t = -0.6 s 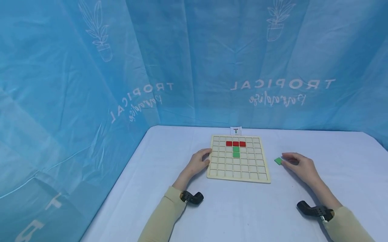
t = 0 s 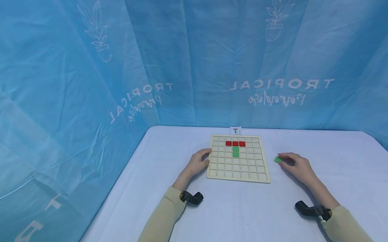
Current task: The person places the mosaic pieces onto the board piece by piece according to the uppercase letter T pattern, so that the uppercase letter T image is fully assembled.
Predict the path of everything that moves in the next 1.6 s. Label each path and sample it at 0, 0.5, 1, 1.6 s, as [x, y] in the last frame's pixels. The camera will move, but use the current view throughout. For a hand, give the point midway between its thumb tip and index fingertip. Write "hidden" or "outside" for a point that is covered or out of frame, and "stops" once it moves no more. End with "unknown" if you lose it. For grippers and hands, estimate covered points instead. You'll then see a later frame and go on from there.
green square mosaic tile: [278, 160] [280, 158] [265, 142] hidden
right hand: [274, 158] [277, 155] [262, 141] unknown

